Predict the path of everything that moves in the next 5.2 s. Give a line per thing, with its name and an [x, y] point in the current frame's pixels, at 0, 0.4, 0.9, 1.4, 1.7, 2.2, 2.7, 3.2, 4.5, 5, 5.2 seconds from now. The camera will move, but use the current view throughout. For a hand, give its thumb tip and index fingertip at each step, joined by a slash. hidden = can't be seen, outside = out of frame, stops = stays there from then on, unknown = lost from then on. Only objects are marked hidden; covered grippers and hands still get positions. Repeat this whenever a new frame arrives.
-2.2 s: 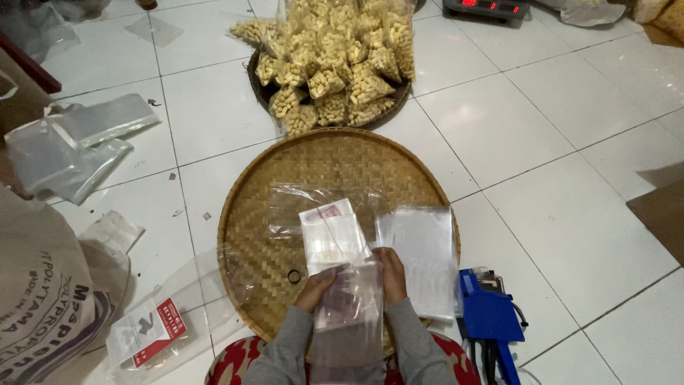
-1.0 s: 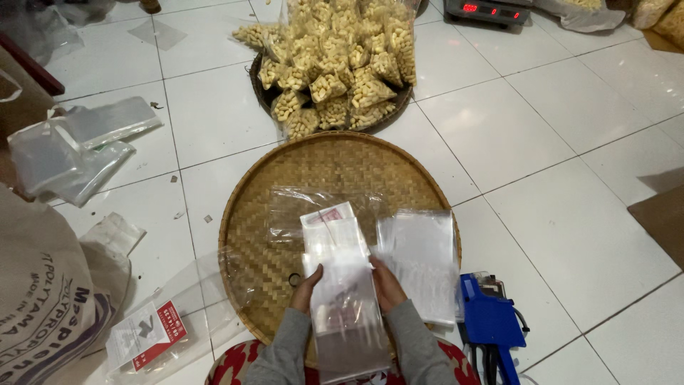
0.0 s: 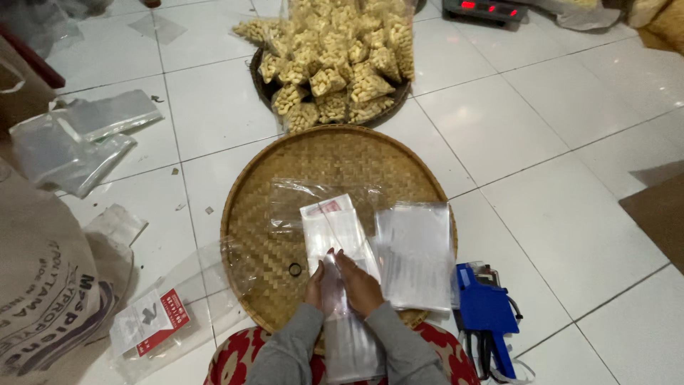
bunch of clear plastic bags: [346, 319] [342, 326] [340, 326] [340, 326] [340, 328] [340, 337] [336, 343] [346, 331] [340, 335] stops
left hand: [320, 260]/[334, 249] [324, 264]/[338, 256] [336, 272]/[343, 260] [327, 266]/[341, 257] [331, 266]/[341, 258] [329, 266]/[343, 258] [332, 261]/[343, 259] [341, 273]/[341, 261] [339, 276]/[343, 261] stops
right hand: [346, 277]/[336, 255] [347, 285]/[342, 260] [347, 287]/[346, 265] [348, 273]/[353, 267] [349, 276]/[350, 269] [341, 294]/[338, 282] [334, 292]/[337, 271] [355, 273]/[359, 252] [348, 285]/[345, 264] [353, 286]/[350, 269] [350, 296]/[344, 277]

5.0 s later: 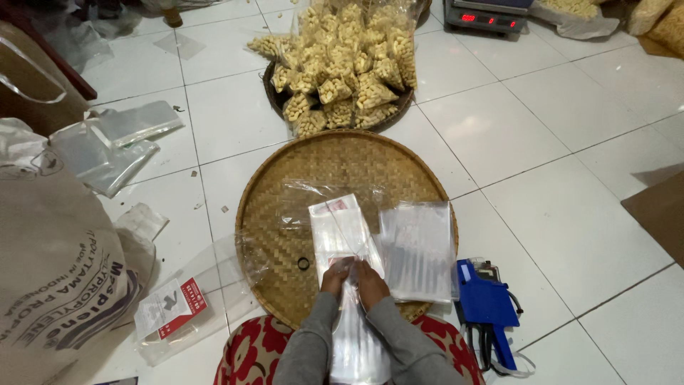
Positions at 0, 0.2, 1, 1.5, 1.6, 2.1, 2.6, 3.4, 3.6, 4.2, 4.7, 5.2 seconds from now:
left hand: [349, 269]/[353, 254] [352, 272]/[357, 255] [351, 268]/[354, 255] [351, 267]/[353, 254] [346, 260]/[354, 255] [352, 266]/[353, 251] [347, 260]/[352, 254] [352, 263]/[352, 248] [341, 253]/[353, 248] [352, 263]/[350, 248] [344, 256]/[354, 251] [352, 263]/[349, 252]
right hand: [362, 278]/[359, 262] [359, 285]/[353, 268] [356, 282]/[355, 262] [354, 282]/[350, 266] [352, 289]/[344, 269] [373, 265]/[377, 247] [354, 288]/[349, 274] [356, 271]/[354, 256] [347, 284]/[342, 271] [362, 266]/[361, 250] [347, 284]/[343, 273] [361, 270]/[356, 253]

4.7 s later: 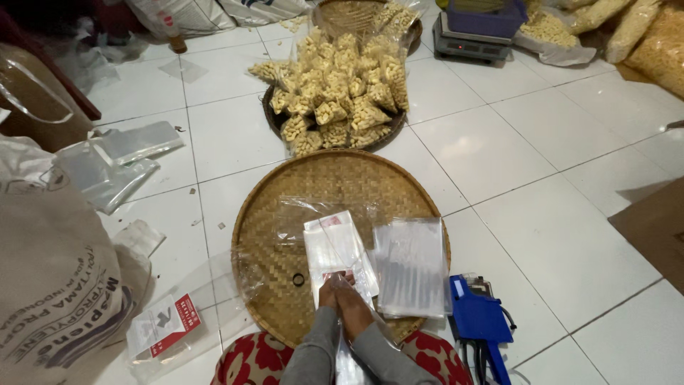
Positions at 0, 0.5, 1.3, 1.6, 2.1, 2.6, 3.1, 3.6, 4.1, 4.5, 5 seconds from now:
right hand: [339, 297]/[335, 287] [353, 284]/[348, 267] [349, 281]/[343, 265] [354, 281]/[348, 264] [344, 291]/[339, 279] [354, 280]/[350, 266] [348, 290]/[343, 280] [350, 282]/[346, 267] [344, 296]/[338, 284] [356, 272]/[349, 270] [344, 292]/[340, 280]

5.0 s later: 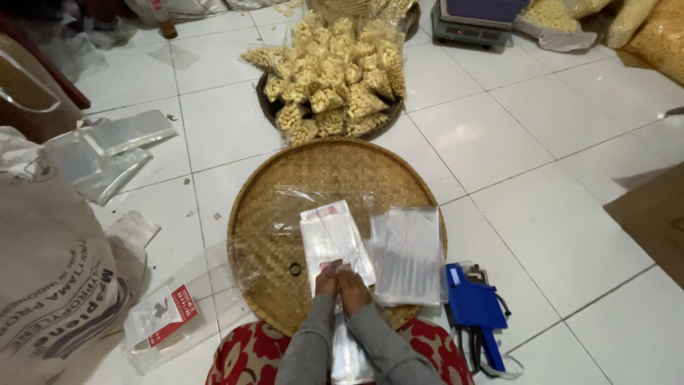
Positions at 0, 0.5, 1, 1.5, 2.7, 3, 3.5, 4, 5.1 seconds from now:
bunch of clear plastic bags: [343, 327] [344, 323] [339, 326] [346, 314] [320, 282] [338, 288] [341, 301] [333, 306] [333, 308]
left hand: [341, 263]/[344, 254] [343, 266]/[343, 253] [338, 261]/[345, 257] [341, 270]/[344, 255] [330, 250]/[338, 247] [287, 241]/[313, 228] [330, 265]/[329, 247] [330, 265]/[330, 249] [331, 262]/[320, 253]
right hand: [342, 282]/[338, 269] [347, 275]/[345, 260] [341, 288]/[336, 277] [357, 263]/[356, 249] [327, 280]/[324, 279] [351, 270]/[347, 255] [345, 265]/[341, 246] [345, 279]/[329, 258] [337, 271]/[334, 252]

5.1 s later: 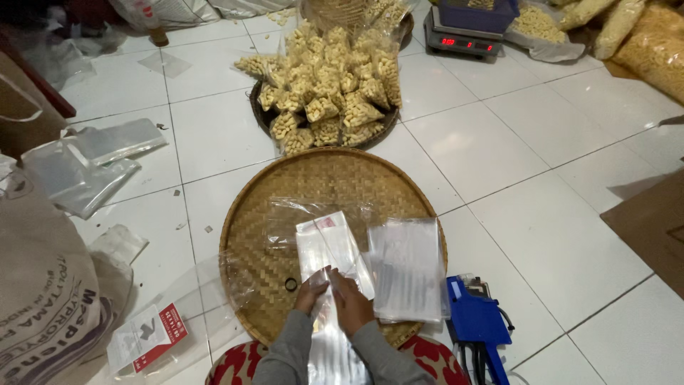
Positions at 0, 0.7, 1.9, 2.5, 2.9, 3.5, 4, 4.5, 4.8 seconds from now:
bunch of clear plastic bags: [331, 330] [342, 314] [334, 312] [344, 314] [348, 311] [338, 312] [357, 315] [336, 312] [353, 319]
left hand: [328, 280]/[317, 270] [337, 283]/[334, 253] [321, 271]/[326, 257] [338, 277]/[344, 261] [336, 280]/[342, 259] [329, 281]/[332, 267] [348, 286]/[355, 267] [325, 273]/[326, 258] [343, 288]/[356, 269]
right hand: [336, 291]/[332, 271] [352, 269]/[347, 258] [335, 280]/[324, 261] [354, 271]/[349, 252] [352, 262]/[349, 248] [346, 276]/[338, 255] [358, 269]/[352, 256] [346, 279]/[335, 259] [357, 273]/[357, 267]

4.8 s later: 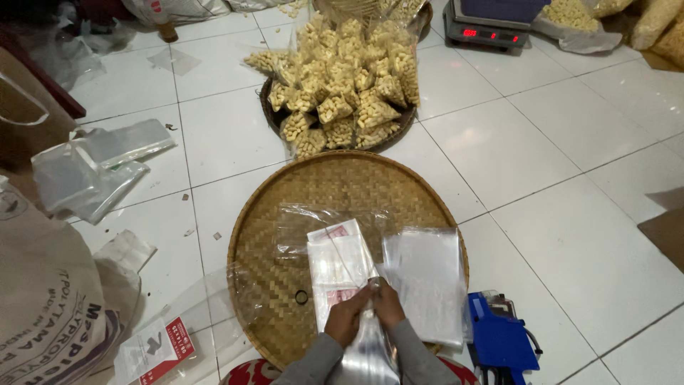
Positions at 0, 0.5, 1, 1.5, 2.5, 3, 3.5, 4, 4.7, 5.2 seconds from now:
bunch of clear plastic bags: [367, 341] [347, 338] [341, 337] [365, 338] [349, 331] [355, 335] [348, 323] [352, 323] [351, 332] [355, 332]
left hand: [356, 309]/[371, 288] [335, 297]/[340, 276] [338, 291]/[338, 273] [349, 308]/[369, 289] [340, 284]/[343, 268] [344, 287]/[349, 273] [347, 285]/[337, 272] [309, 267]/[339, 260] [326, 279]/[335, 265] [345, 288]/[348, 270]
right hand: [371, 289]/[370, 282] [354, 300]/[347, 285] [350, 304]/[340, 281] [368, 289]/[364, 276] [361, 290]/[351, 268] [364, 284]/[362, 273] [349, 297]/[351, 269] [361, 278]/[379, 253] [353, 290]/[344, 276] [358, 288]/[352, 268]

